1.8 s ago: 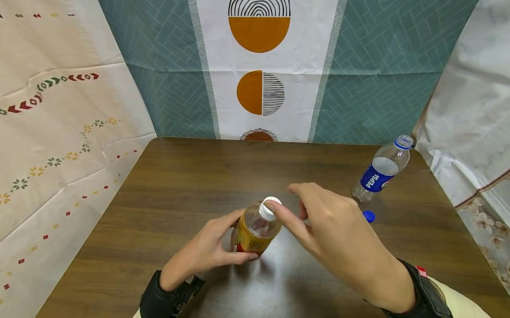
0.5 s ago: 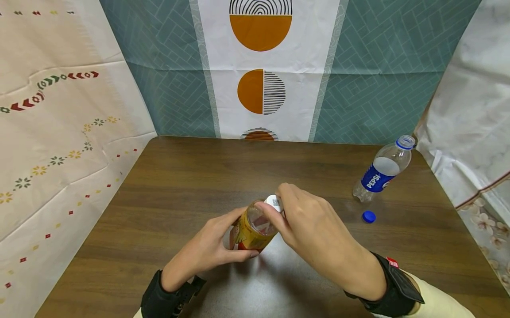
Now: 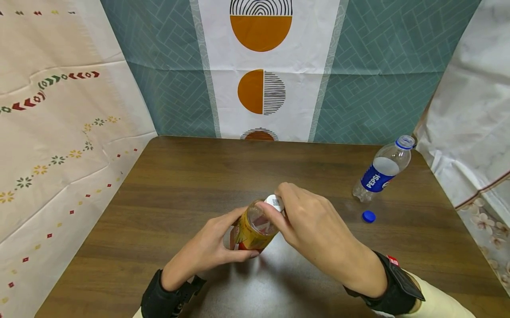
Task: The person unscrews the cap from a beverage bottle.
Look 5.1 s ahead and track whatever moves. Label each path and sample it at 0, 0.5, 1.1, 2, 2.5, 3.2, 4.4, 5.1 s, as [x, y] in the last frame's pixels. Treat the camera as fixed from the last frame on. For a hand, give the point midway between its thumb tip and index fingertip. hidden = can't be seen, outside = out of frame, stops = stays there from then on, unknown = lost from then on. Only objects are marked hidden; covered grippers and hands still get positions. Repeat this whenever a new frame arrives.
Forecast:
clear bottle with yellow and red label: [256, 231] [256, 232] [257, 235] [260, 238] [261, 240] [260, 239] [258, 233] [258, 231]
white bottle cap: [274, 203] [274, 205] [274, 208] [274, 214] [274, 216] [279, 213] [276, 204] [277, 204]
left hand: [255, 232] [255, 233] [256, 236] [258, 240] [257, 243] [257, 243] [256, 236] [256, 233]
right hand: [269, 209] [268, 211] [266, 213] [272, 219] [275, 220] [267, 216] [271, 208] [271, 209]

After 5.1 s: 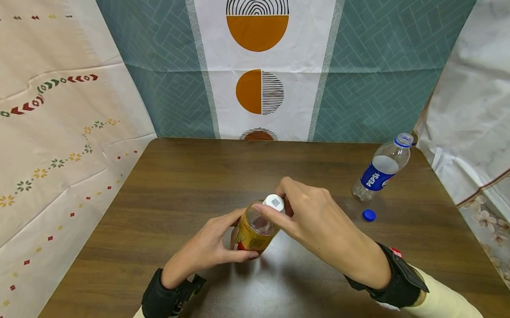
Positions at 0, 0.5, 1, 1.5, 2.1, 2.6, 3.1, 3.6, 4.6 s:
right hand: [268, 209] [265, 210] [263, 212] [263, 213] [264, 215] [263, 215] [262, 211] [273, 208] [262, 218]

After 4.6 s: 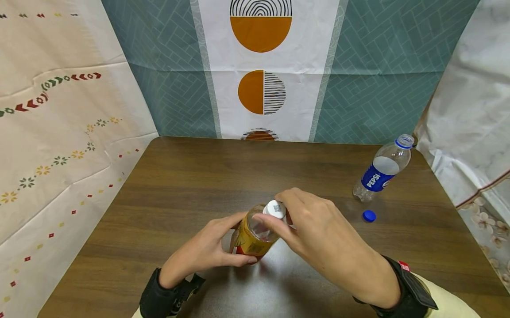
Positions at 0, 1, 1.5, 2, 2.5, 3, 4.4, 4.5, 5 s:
white bottle cap: [275, 209] [275, 208] [275, 212] [276, 214] [279, 213] [294, 205] [359, 195] [363, 195] [384, 198]
right hand: [265, 216] [264, 212] [265, 216] [267, 218] [273, 216] [286, 209] [353, 198] [356, 199] [379, 200]

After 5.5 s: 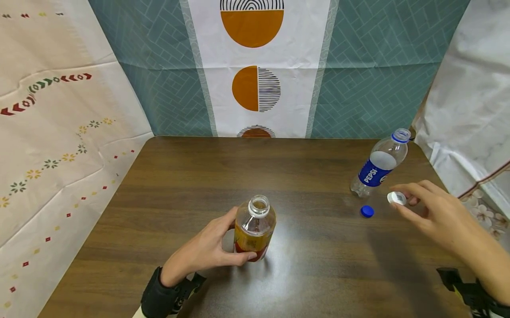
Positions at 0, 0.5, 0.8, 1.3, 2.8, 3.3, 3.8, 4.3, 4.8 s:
white bottle cap: [397, 199] [409, 202] [410, 205] [408, 209] [400, 212] stops
right hand: [391, 200] [405, 203] [405, 204] [402, 210] [397, 212] stops

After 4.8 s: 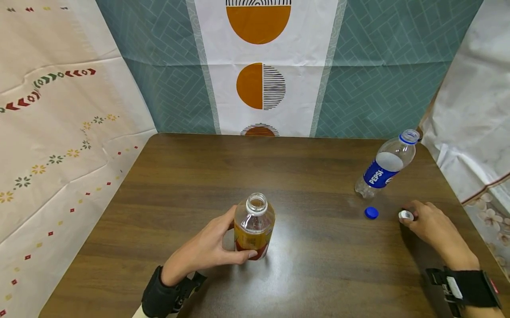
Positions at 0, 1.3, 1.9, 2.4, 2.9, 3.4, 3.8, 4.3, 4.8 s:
right hand: [403, 216] [390, 203] [355, 201] [317, 204] [288, 211] [267, 219] [258, 224] [250, 231] [252, 232]

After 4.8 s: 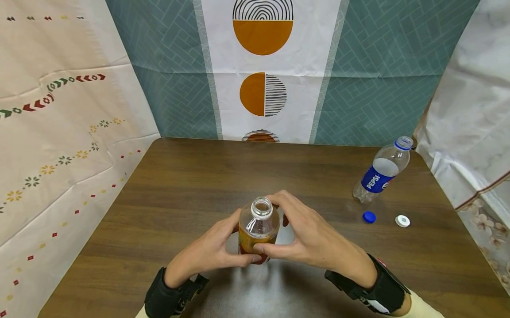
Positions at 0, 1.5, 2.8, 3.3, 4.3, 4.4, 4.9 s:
clear bottle with yellow and red label: [258, 231] [315, 213] [420, 211] [437, 206] [426, 184] [422, 184] [416, 183]
left hand: [256, 233] [261, 228] [264, 227] [264, 227] [261, 224] stops
right hand: [257, 227] [317, 208] [430, 208] [440, 202] [433, 181] [429, 179] [425, 179]

